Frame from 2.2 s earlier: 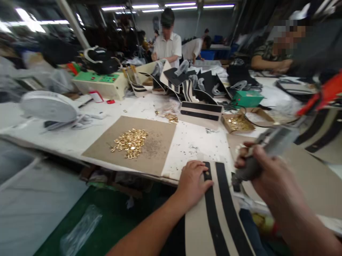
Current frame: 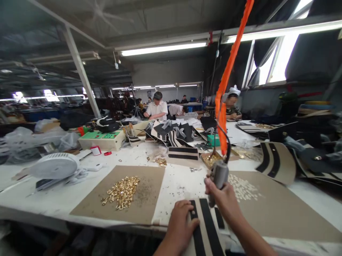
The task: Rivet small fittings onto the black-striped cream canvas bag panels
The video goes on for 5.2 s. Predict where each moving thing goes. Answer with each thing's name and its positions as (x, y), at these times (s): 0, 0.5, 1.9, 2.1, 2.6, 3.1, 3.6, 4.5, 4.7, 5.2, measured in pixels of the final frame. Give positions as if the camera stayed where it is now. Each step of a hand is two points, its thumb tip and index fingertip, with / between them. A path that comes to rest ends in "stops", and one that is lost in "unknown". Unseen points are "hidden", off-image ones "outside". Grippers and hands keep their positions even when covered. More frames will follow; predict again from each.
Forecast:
gray electric screwdriver: (219, 179) (281, 229) (283, 232) stops
black-striped cream canvas panel: (206, 231) (211, 252) outside outside outside outside outside outside outside outside
small gold metal fitting: hidden hidden hidden hidden hidden hidden (193, 202) (195, 209) (195, 209) (194, 206)
left hand: (194, 221)/(195, 209) (175, 246)/(191, 232) outside/(152, 236) outside unknown
right hand: (205, 181)/(207, 186) (269, 223)/(274, 221) outside (163, 192)/(154, 205) (129, 209)/(129, 209) (139, 209)/(140, 208) (195, 203)/(195, 204) (198, 212)/(198, 213) (198, 212)/(199, 216) (212, 209)/(201, 218)

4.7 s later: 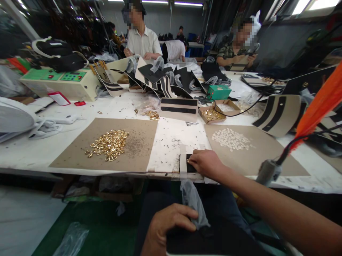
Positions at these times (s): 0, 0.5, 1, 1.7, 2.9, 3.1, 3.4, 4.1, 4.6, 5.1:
black-striped cream canvas panel: (206, 242) (193, 209) (196, 198) (197, 200) (197, 190) (197, 193) (198, 199) (199, 201) (199, 201) (194, 196)
left hand: (196, 243)/(196, 234) (186, 185)/(186, 181) (190, 177)/(189, 176) (187, 159)/(187, 159) (189, 164)/(189, 157) (189, 165)/(188, 158) (190, 168)/(188, 160) (191, 169)/(189, 159) (191, 168)/(189, 159) (191, 165)/(190, 157)
right hand: (191, 163)/(191, 165) (214, 165)/(197, 170) (195, 175)/(195, 174) (193, 158)/(197, 159) (232, 150)/(232, 147) (232, 150)/(231, 151) (232, 149)/(233, 153) (190, 159)/(191, 162) (191, 159)/(192, 162) (266, 183)/(277, 178)

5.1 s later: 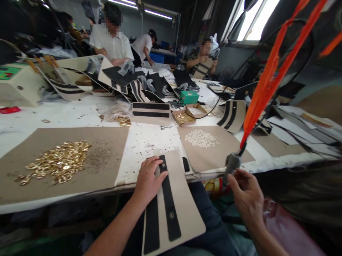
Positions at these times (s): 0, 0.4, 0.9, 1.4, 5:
gray electric screwdriver: (231, 169) (232, 162) (179, 138) (176, 140) hidden
black-striped cream canvas panel: (170, 203) (173, 203) (182, 212) (185, 217) (232, 117)
right hand: (228, 175)/(235, 169) (220, 162)/(221, 163) (159, 146)/(165, 150) (156, 150)/(162, 155) (153, 108)/(157, 103)

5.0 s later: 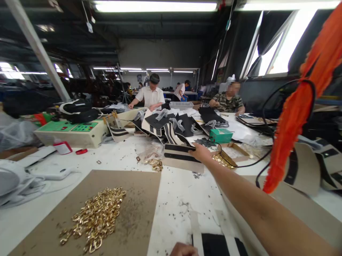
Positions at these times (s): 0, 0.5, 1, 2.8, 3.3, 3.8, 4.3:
black-striped cream canvas panel: (183, 156) (185, 158) outside hidden outside outside outside
right hand: (188, 150)/(192, 145) (203, 147)/(207, 156) (192, 195)/(195, 198) (213, 247)/(212, 250) (217, 255)/outside (217, 249)/(214, 250) (215, 250)/(210, 247)

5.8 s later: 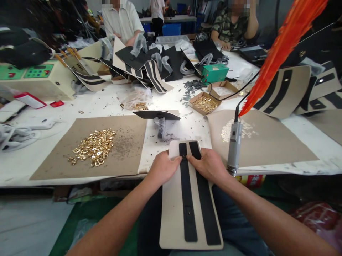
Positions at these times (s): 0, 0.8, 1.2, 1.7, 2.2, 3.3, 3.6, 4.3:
black-striped cream canvas panel: (191, 197) (190, 197) (192, 202) (189, 186) (188, 188) (193, 204) (187, 198) (190, 200)
small round metal washer: hidden hidden hidden hidden (239, 136) (185, 156) (182, 160) (183, 159)
left hand: (180, 157)/(181, 157) (179, 157)/(177, 146) (186, 161)/(185, 149) (185, 160)/(183, 150) (186, 160)/(183, 151) (189, 170)/(184, 156) (191, 172)/(184, 157) (188, 167)/(184, 155)
right hand: (189, 156)/(192, 160) (189, 155)/(191, 155) (188, 154)/(190, 154) (250, 142)/(246, 140) (243, 135)/(241, 137) (184, 158)/(187, 161) (185, 160)/(185, 158) (232, 154)/(226, 149)

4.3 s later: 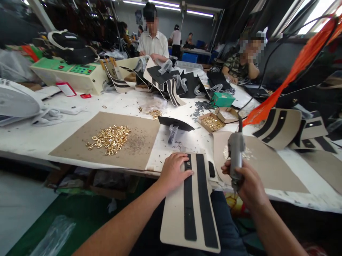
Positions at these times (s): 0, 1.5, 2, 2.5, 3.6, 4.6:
gray electric screwdriver: (236, 158) hidden (205, 151) hidden (276, 196) hidden
black-striped cream canvas panel: (191, 203) (191, 188) (186, 189) (189, 200) (168, 190) hidden
left hand: (193, 172)/(191, 161) (194, 172)/(191, 159) (195, 177)/(191, 162) (194, 178)/(189, 164) (169, 233)/(144, 184) unknown

